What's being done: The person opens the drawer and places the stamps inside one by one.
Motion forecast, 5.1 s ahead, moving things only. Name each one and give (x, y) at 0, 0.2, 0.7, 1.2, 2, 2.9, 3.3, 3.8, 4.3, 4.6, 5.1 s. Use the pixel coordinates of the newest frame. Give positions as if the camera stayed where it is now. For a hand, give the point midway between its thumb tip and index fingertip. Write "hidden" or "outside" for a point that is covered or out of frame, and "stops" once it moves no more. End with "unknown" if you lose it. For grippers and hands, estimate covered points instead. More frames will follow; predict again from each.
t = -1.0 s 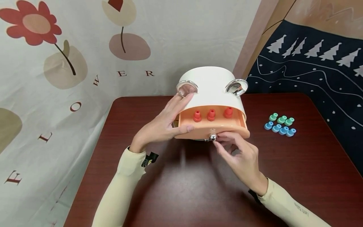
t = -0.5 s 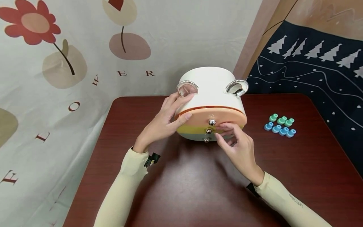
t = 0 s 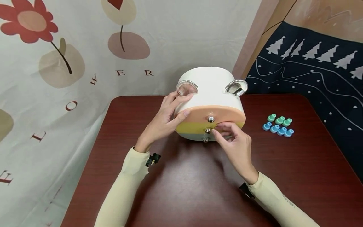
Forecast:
yellow drawer: (204, 129) (204, 129) (206, 128) (209, 132) (211, 141) (213, 145) stops
right hand: (210, 129) (205, 131) (201, 131) (203, 137) (205, 157) (208, 167) (231, 167) (259, 148) (269, 130) (266, 126) (265, 123)

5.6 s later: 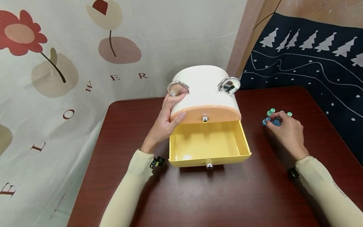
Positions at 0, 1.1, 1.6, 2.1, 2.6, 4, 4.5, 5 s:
blue stamp: (266, 122) (263, 127) (263, 125) (252, 125) (233, 131) (186, 144) (179, 147) (179, 146)
right hand: (265, 119) (260, 125) (262, 124) (253, 124) (233, 132) (182, 144) (175, 145) (174, 145)

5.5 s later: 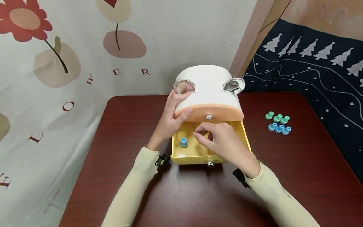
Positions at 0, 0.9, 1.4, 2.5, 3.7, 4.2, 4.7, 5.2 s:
blue stamp: (272, 127) (272, 127) (272, 127) (272, 127) (271, 127) (271, 127) (268, 129) (265, 131)
right hand: (190, 136) (221, 126) (244, 118) (263, 123) (269, 126) (269, 126) (267, 128) (264, 130)

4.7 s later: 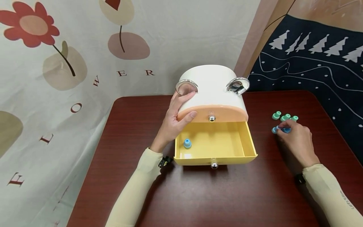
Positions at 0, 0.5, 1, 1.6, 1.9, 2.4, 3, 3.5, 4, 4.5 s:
blue stamp: (275, 130) (272, 132) (271, 132) (269, 129) (259, 129) (238, 131) (214, 139) (206, 141) stops
right hand: (274, 128) (271, 130) (270, 131) (268, 129) (260, 128) (237, 134) (212, 140) (203, 142) (200, 143) (201, 140)

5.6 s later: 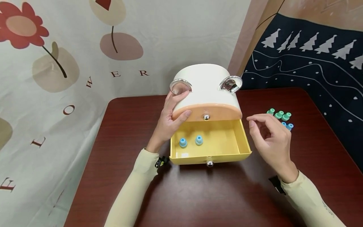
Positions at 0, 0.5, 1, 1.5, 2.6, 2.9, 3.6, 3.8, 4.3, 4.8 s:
blue stamp: (284, 125) (284, 125) (284, 125) (284, 125) (284, 125) (280, 127) (277, 130) (276, 132) (274, 136) (273, 133)
right hand: (245, 121) (258, 124) (269, 127) (274, 128) (278, 129) (279, 127) (276, 129) (274, 131) stops

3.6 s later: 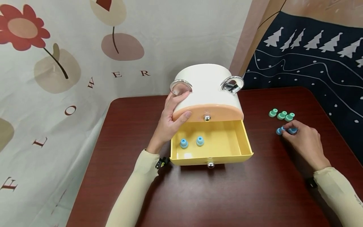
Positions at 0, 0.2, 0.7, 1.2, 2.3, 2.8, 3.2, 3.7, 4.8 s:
blue stamp: (280, 131) (279, 133) (277, 137) (276, 134) (250, 131) (231, 133) (220, 137) (215, 139) (215, 139)
right hand: (279, 130) (277, 132) (276, 136) (275, 134) (251, 131) (231, 136) (218, 139) (214, 142) (239, 129)

